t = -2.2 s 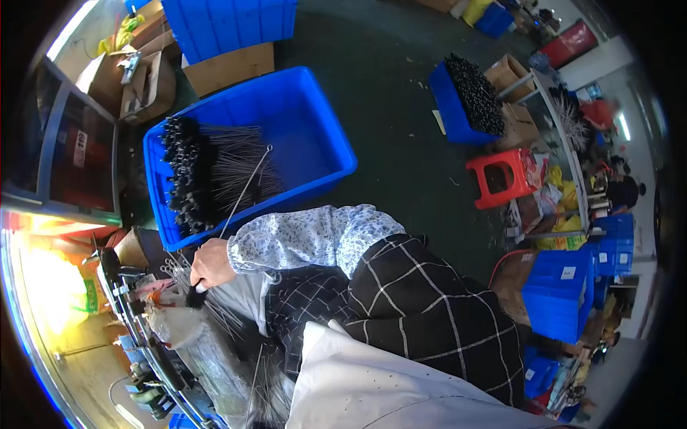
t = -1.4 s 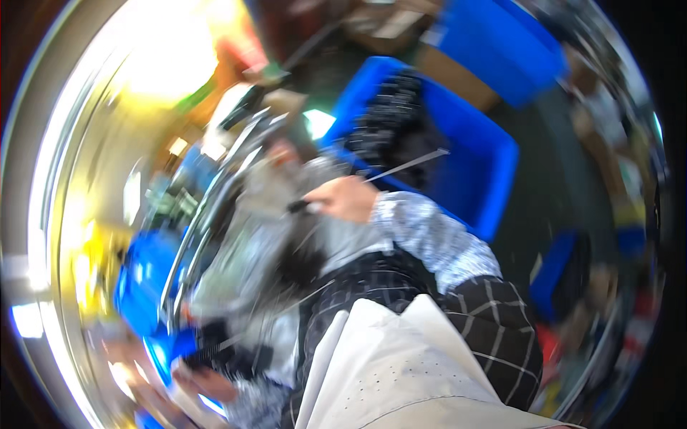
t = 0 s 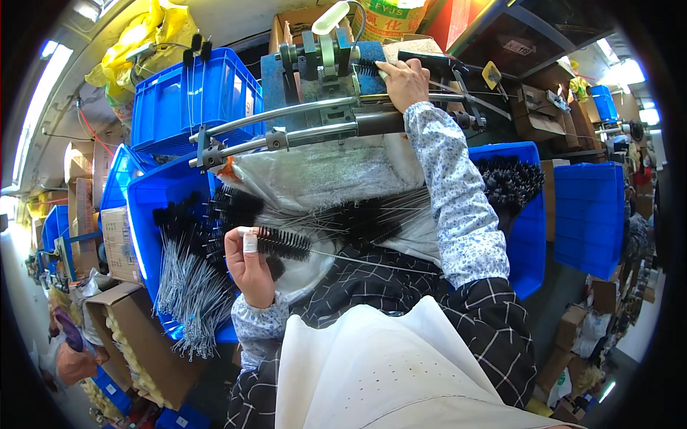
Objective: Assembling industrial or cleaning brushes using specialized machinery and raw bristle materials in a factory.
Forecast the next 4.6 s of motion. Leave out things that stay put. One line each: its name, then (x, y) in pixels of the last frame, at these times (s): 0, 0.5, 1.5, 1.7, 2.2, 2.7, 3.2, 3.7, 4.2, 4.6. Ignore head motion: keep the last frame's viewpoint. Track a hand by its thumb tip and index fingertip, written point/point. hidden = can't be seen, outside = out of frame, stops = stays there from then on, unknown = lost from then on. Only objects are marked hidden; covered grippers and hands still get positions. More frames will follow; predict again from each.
black bristle brush with wire handle: (425, 83) (423, 65) (362, 64) (376, 64) (430, 61) hidden hidden hidden hidden hidden
black bristle brush with wire handle: (338, 256) (298, 247) (274, 244) (278, 244) (280, 223) (365, 195) (435, 91) (426, 66) (419, 65) (398, 63)
black bristle brush with wire handle: hidden hidden hidden hidden hidden hidden hidden (290, 240) (229, 266) (240, 270)
left hand: (248, 240)/(249, 232) (198, 245)/(197, 236) (168, 255)/(167, 245) (171, 252)/(170, 241) (174, 223)/(173, 212) (283, 199)/(285, 191) (250, 283)/(247, 279) (229, 272)/(228, 272) (135, 290)/(121, 282) (135, 293)/(130, 281)
right hand: (387, 74)/(379, 65) (402, 81)/(407, 65) (342, 81)/(346, 64) (354, 82)/(358, 64) (418, 57)/(422, 54) (344, 201)/(337, 184) (385, 76)/(383, 66) (389, 67)/(373, 57) (392, 78)/(397, 62) (377, 78)/(379, 63)

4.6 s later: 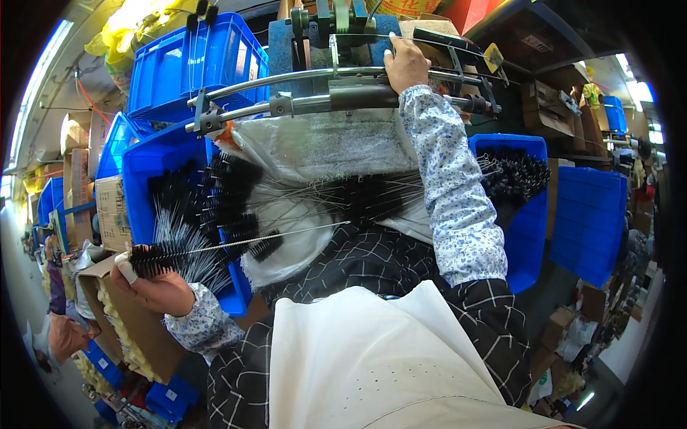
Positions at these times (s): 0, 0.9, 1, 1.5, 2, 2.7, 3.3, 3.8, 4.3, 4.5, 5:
black bristle brush with wire handle: (413, 40) (436, 42) (444, 43) hidden hidden hidden hidden hidden hidden hidden hidden
black bristle brush with wire handle: (234, 243) (261, 225) (274, 218) (371, 175) (452, 68) (445, 63) (434, 43) (405, 38) (398, 37) (428, 42) (471, 68)
black bristle brush with wire handle: (311, 212) (311, 212) (311, 212) (312, 214) (313, 215) (314, 217) (233, 233) (231, 243) (249, 231) (242, 225) (271, 192)
left hand: (123, 269)/(118, 257) (153, 236)/(156, 225) (166, 228)/(166, 218) (275, 186)/(275, 179) (254, 263)/(249, 251) (251, 269)/(249, 264) (141, 268)/(138, 255) (130, 284)/(131, 269) (142, 261)/(146, 247) (140, 258)/(137, 246) (167, 211)/(169, 202)
right hand: (389, 52)/(393, 37) (405, 51)/(406, 39) (421, 40)/(420, 34) (408, 163)/(394, 145) (399, 52)/(396, 41) (392, 47)/(386, 36) (405, 52)/(411, 36) (382, 51)/(387, 35) (374, 48)/(374, 40) (399, 53)/(402, 39) (458, 57)/(456, 53)

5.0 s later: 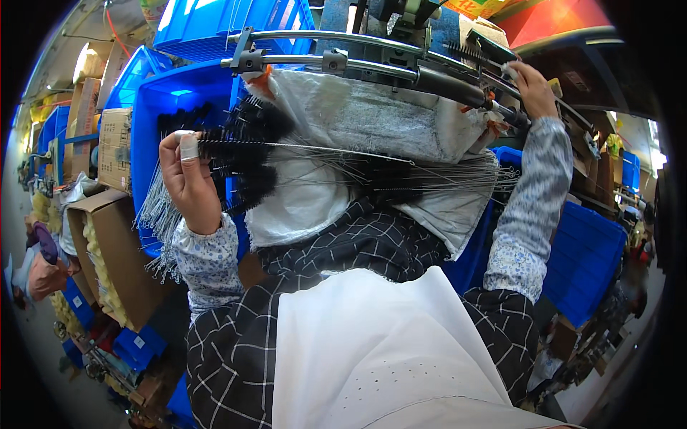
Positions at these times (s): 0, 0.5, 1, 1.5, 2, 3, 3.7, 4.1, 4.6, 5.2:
black bristle brush with wire handle: (303, 147) (422, 147) (498, 78) (496, 57) (494, 51) (451, 28) (508, 56) (519, 118) hidden hidden
black bristle brush with wire handle: hidden hidden hidden (313, 170) (223, 194) (252, 205) (287, 166) (341, 147) (497, 90) (498, 76)
left hand: (184, 144)/(187, 135) (275, 153)/(275, 139) (231, 178)/(227, 173) (228, 161)/(226, 161) (118, 206)/(121, 191) (128, 199)/(134, 182) (156, 173)/(153, 156) (223, 125)/(231, 117) (212, 141)/(204, 131) (215, 169)/(211, 175)
right hand: (512, 70)/(510, 65) (382, 128)/(381, 112) (453, 42)/(452, 32) (454, 36)/(445, 24) (460, 47)/(464, 28) (426, 35)/(431, 25) (482, 40)/(485, 40) (515, 118)/(510, 104) (459, 57)/(458, 47) (459, 43)/(455, 32)

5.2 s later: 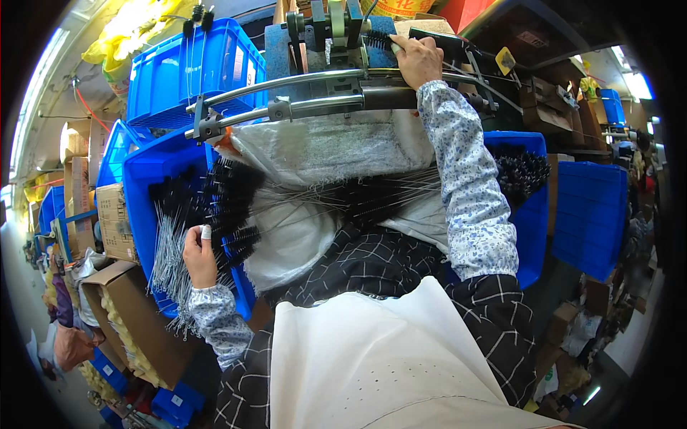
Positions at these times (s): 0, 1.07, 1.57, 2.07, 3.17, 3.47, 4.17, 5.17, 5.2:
black bristle brush with wire handle: (445, 68) (410, 40) (379, 39) (433, 42) (471, 105) hidden hidden hidden hidden
black bristle brush with wire handle: hidden (179, 258) (222, 250) (229, 234) (323, 193) (389, 180) (451, 70) (435, 42) (432, 41)
black bristle brush with wire handle: hidden hidden hidden hidden hidden hidden (289, 200) (238, 220) (238, 221)
left hand: (207, 228)/(205, 234) (95, 297)/(86, 300) (119, 277)/(108, 266) (135, 255)/(122, 249) (224, 183)/(228, 176) (275, 183)/(275, 173) (206, 209)/(204, 214) (129, 255)/(125, 243) (128, 256)/(124, 244)
right hand: (399, 48)/(392, 39) (388, 53)/(391, 39) (356, 51)/(355, 44) (404, 54)/(407, 41) (470, 120)/(460, 101) (348, 156)/(340, 145) (395, 50)/(390, 40) (406, 54)/(411, 39) (403, 55)/(407, 40)

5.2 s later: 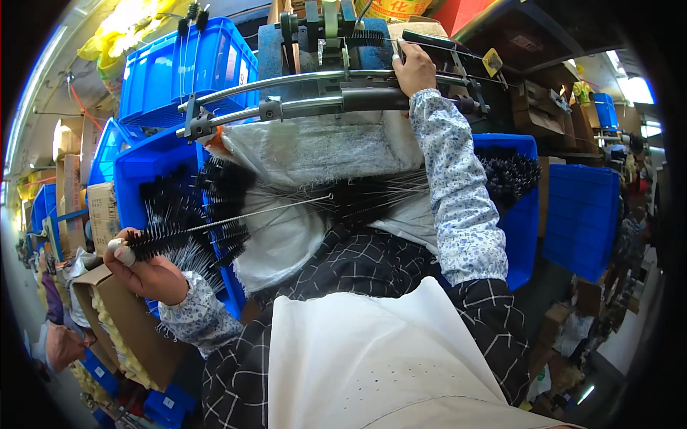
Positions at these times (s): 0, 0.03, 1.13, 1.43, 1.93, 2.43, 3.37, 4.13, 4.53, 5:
black bristle brush with wire handle: (427, 44) (423, 43) (403, 42) (441, 49) hidden hidden hidden hidden hidden hidden
black bristle brush with wire handle: (228, 220) (227, 221) (222, 224) (247, 203) (356, 193) (451, 81) (435, 48) (395, 42) (373, 40) (441, 46)
black bristle brush with wire handle: hidden hidden hidden hidden hidden hidden (206, 216) (203, 227) (219, 217) (240, 193)
left hand: (118, 255)/(115, 242) (118, 256)/(114, 244) (117, 264)/(111, 252) (133, 235)/(127, 222) (283, 174)/(282, 173) (214, 206)/(206, 202) (111, 254)/(112, 242) (111, 272)/(100, 263) (115, 254)/(111, 242) (127, 231)/(126, 220)
right hand: (397, 56)/(403, 41) (394, 56)/(399, 41) (374, 56)/(376, 43) (416, 42)/(418, 34) (424, 150)/(412, 133) (398, 58)/(394, 48) (396, 50)/(387, 34) (371, 54)/(374, 39) (351, 51)/(351, 45) (421, 41)/(423, 35)

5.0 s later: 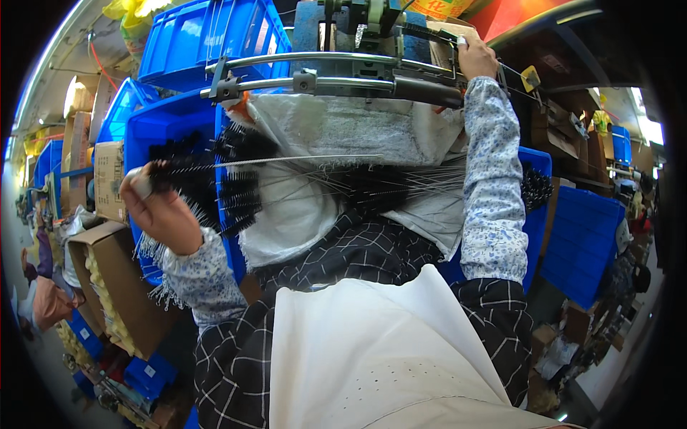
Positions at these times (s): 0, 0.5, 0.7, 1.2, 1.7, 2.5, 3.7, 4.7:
black bristle brush with wire handle: (263, 161) (401, 140) (416, 129) (475, 76) (473, 52) (448, 42) (476, 53) hidden
black bristle brush with wire handle: hidden hidden hidden (309, 171) (254, 162) (197, 177) (251, 143) (477, 80)
left hand: (135, 185)/(136, 173) (302, 132)/(307, 127) (275, 137)/(276, 133) (228, 148)/(225, 146) (147, 158)/(148, 145) (100, 216)/(87, 214) (130, 169)/(127, 155) (239, 134)/(234, 128)
right hand: (459, 43)/(461, 39) (414, 139)/(408, 123) (386, 108)/(382, 97) (426, 47)/(426, 37) (432, 41)/(418, 29) (420, 50)/(427, 35) (454, 43)/(457, 37) (430, 50)/(430, 41)

